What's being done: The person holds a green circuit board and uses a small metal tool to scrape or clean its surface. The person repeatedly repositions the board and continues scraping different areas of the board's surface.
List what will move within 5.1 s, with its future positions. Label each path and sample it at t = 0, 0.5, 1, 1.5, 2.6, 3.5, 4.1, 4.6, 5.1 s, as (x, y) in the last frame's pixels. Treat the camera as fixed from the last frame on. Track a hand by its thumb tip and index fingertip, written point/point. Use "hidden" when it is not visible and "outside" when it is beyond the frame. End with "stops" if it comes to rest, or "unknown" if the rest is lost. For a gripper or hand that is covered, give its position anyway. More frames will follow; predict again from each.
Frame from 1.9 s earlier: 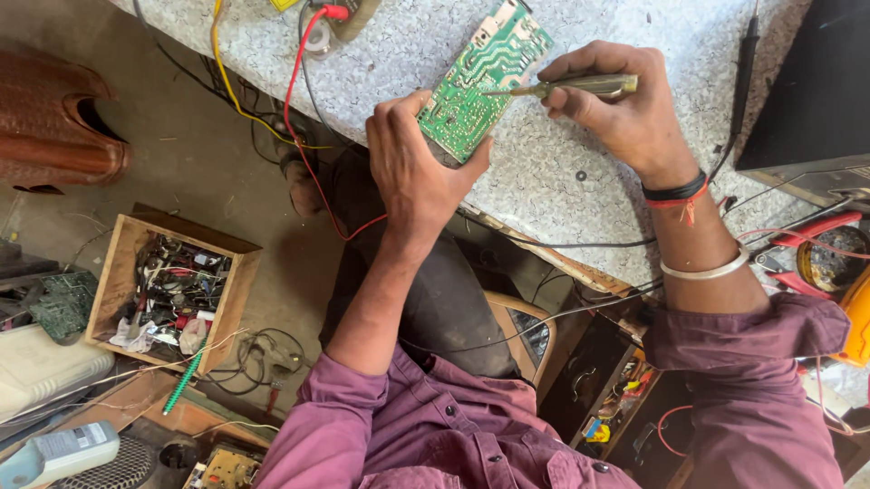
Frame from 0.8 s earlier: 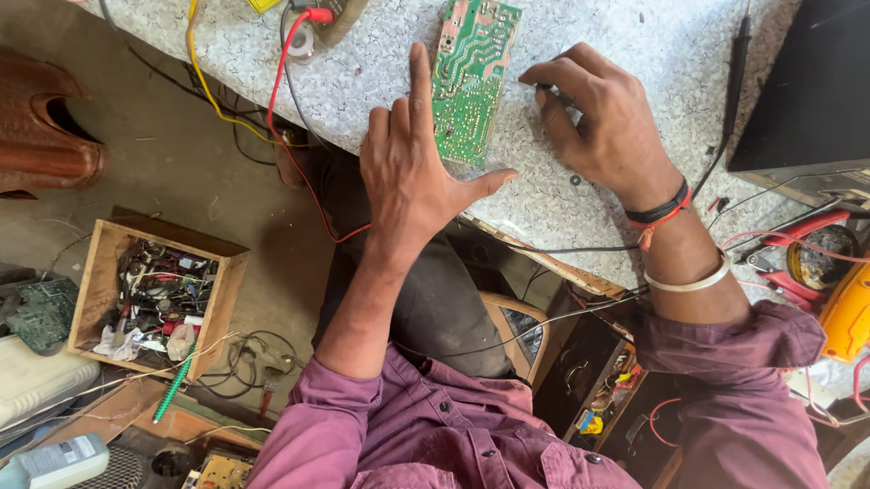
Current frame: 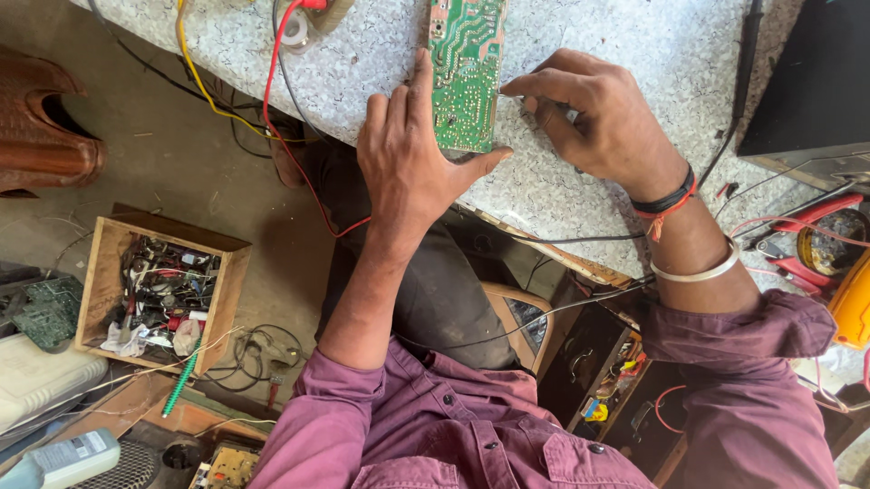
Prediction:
long green circuit board: (466, 67) (465, 61) (488, 67) (473, 68) (478, 69) (482, 74) (478, 74) (484, 73) (491, 58)
small screwdriver with translucent handle: (555, 109) (560, 104) (585, 64) (600, 54) (558, 85) (635, 56) (653, 46) (639, 22) (615, 36)
left hand: (511, 158)/(419, 51) (509, 156)/(421, 50) (478, 151)/(421, 47) (479, 127)/(424, 66) (489, 125)/(428, 68) (483, 133)/(427, 67) (345, 80)/(360, 36) (485, 134)/(423, 56) (511, 118)/(439, 32)
right hand: (549, 110)/(509, 91) (548, 103)/(513, 83) (575, 65)/(550, 47) (587, 45)/(566, 30) (545, 81)/(544, 73) outside outside (612, 16)/outside (588, 34)/(581, 14)

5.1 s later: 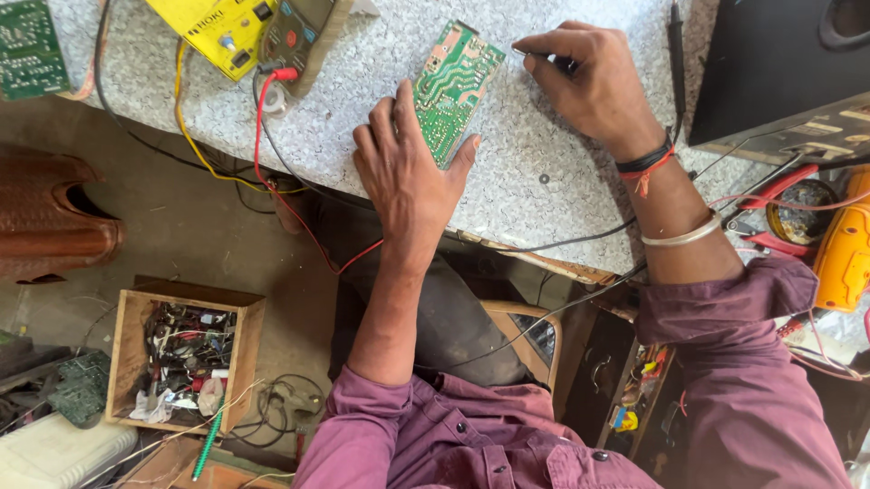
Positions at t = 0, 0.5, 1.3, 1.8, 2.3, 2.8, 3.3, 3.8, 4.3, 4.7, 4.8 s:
long green circuit board: (450, 95) (453, 96) (452, 96) (452, 95) (453, 97) (453, 96) (453, 97) (450, 100) (464, 119) (471, 136) (467, 131)
small screwdriver with translucent handle: (555, 60) (555, 62) (593, 50) (622, 41) (549, 86) (548, 89) (526, 116) (520, 113) (529, 107) (529, 94) (531, 92)
left hand: (478, 143)/(402, 81) (472, 142)/(407, 79) (475, 149)/(411, 83) (474, 146)/(411, 80) (475, 146)/(412, 80) (473, 142)/(410, 79) (473, 144)/(410, 81) (473, 144)/(410, 82) (471, 185)/(433, 85) (455, 189)/(427, 80) (452, 176)/(420, 74)
right hand: (532, 62)/(522, 47) (536, 66)/(526, 53) (604, 27)/(599, 21) (598, 15)/(551, 43) (508, 101)/(509, 90) (509, 103)/(510, 93) (487, 140)/(487, 125) (483, 130)/(477, 115) (485, 121)/(479, 103) (493, 103)/(488, 85) (495, 99)/(488, 82)

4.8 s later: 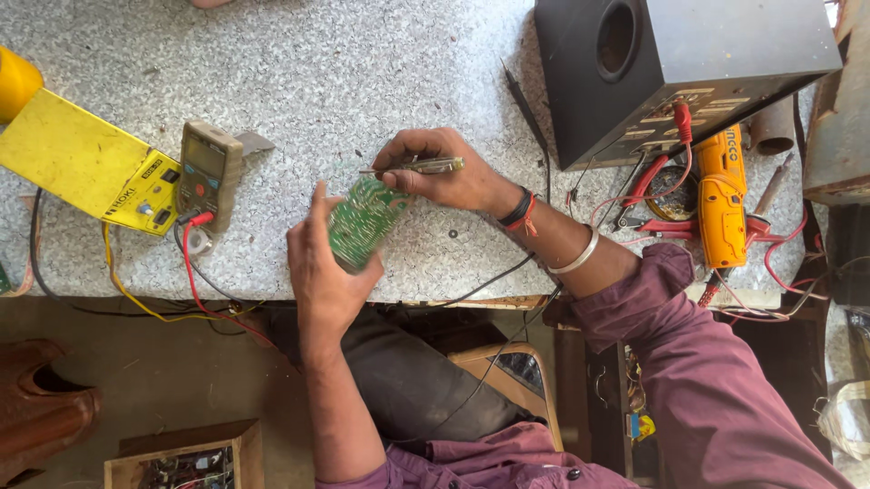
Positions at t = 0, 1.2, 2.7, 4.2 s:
long green circuit board: (371, 213) (356, 182) (346, 213) (366, 232)
small screwdriver with translucent handle: (413, 167) (428, 136) (419, 155) (426, 167)
left hand: (376, 253)/(316, 182) (324, 234)/(264, 202) (395, 237)/(304, 184) (379, 254)/(299, 188)
right hand: (385, 182)/(377, 170) (398, 133)/(392, 116) (391, 169)/(370, 157) (392, 183)/(383, 185)

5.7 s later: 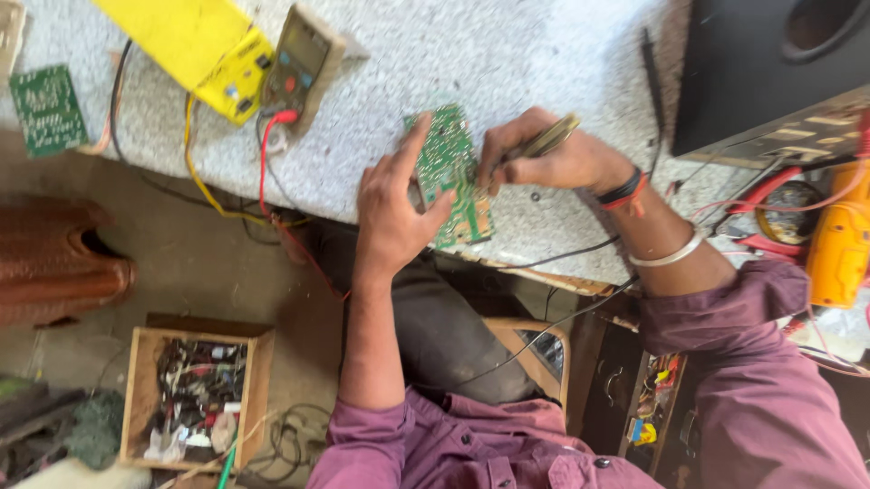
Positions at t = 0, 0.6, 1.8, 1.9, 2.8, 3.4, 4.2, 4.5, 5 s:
long green circuit board: (449, 177) (446, 176) (440, 162) (439, 163) (437, 162) (441, 151) (424, 135) (436, 123) (425, 144)
small screwdriver with translucent handle: (530, 148) (519, 128) (507, 119) (508, 120) (513, 118) (517, 114) (517, 118) (522, 119) (517, 137)
left hand: (452, 196)/(424, 114) (446, 189)/(418, 115) (449, 213)/(436, 127) (449, 211)/(436, 126) (452, 214)/(440, 132) (441, 199)/(426, 129) (333, 154)/(297, 122) (373, 157)/(300, 124) (418, 159)/(354, 103)
right hand: (500, 181)/(486, 183) (484, 144)/(468, 134) (471, 131)/(465, 103) (470, 133)/(464, 102) (476, 125)/(469, 100) (477, 121)/(474, 98) (472, 135)/(469, 95) (480, 126)/(481, 103) (473, 156)/(466, 141)

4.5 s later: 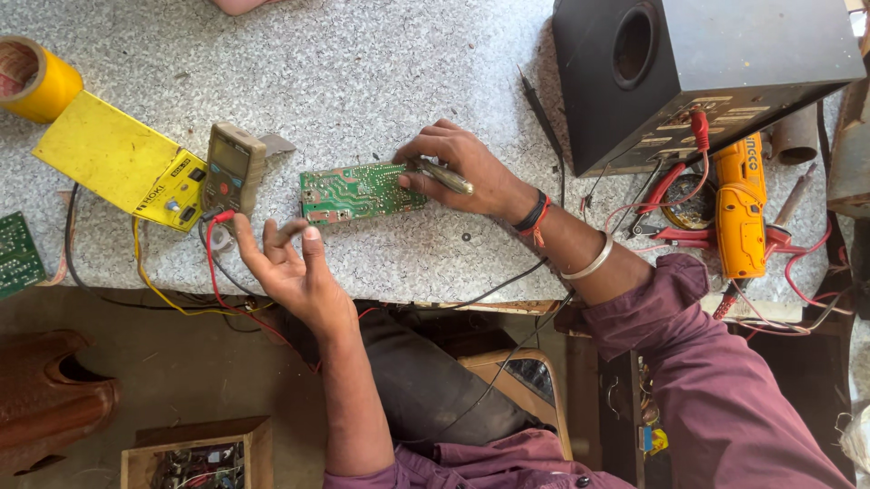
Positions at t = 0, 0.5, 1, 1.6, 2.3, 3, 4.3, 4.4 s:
long green circuit board: (363, 192) (357, 211) (382, 224) (386, 225) (380, 225) (376, 224) stops
small screwdriver with translucent handle: (436, 173) (436, 188) (436, 186) (442, 160) (444, 150) (436, 169) (457, 173) (457, 172)
left hand: (314, 231)/(243, 218) (355, 225)/(286, 191) (390, 243)/(358, 192) (394, 240)/(350, 193) (387, 239)/(321, 188) (377, 238)/(293, 191) (376, 235)/(309, 189) (377, 234)/(320, 188)
right hand: (401, 187)/(398, 167) (399, 212)/(395, 201) (405, 208)/(385, 187) (417, 151)/(391, 184) (428, 134)/(389, 160) (407, 173)/(392, 190) (436, 200)/(430, 204) (436, 200)/(429, 204)

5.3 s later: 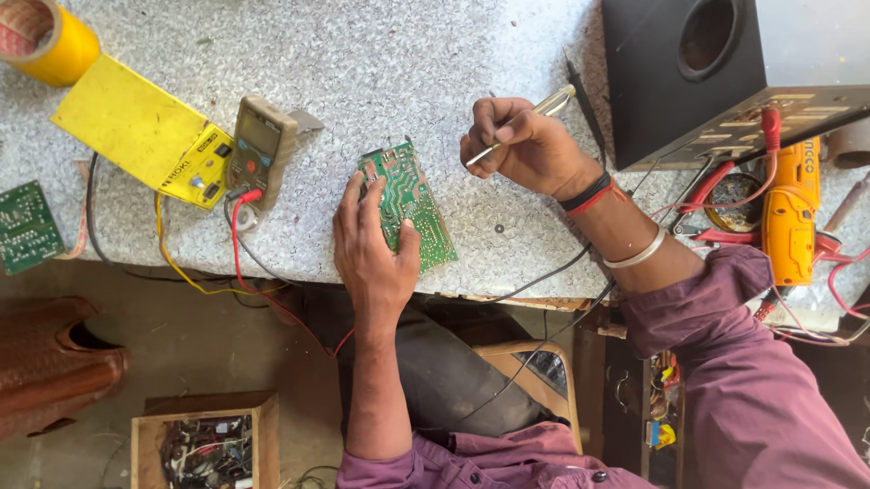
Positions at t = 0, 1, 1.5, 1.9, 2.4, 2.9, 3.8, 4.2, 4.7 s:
small screwdriver with translucent handle: (519, 126) (491, 134) (491, 137) (482, 132) (487, 128) (494, 123) (476, 156) stops
left hand: (406, 224)/(378, 178) (407, 221)/(379, 177) (405, 220)/(379, 178) (405, 221)/(381, 182) (406, 219)/(387, 181) (407, 221)/(398, 184) (408, 215)/(394, 182) stops
right hand: (501, 133)/(493, 141) (453, 135)/(456, 127) (453, 143)/(445, 143) (448, 137)/(438, 121) (472, 117)/(434, 138) (486, 105)/(446, 131) (445, 168)/(429, 178) stops

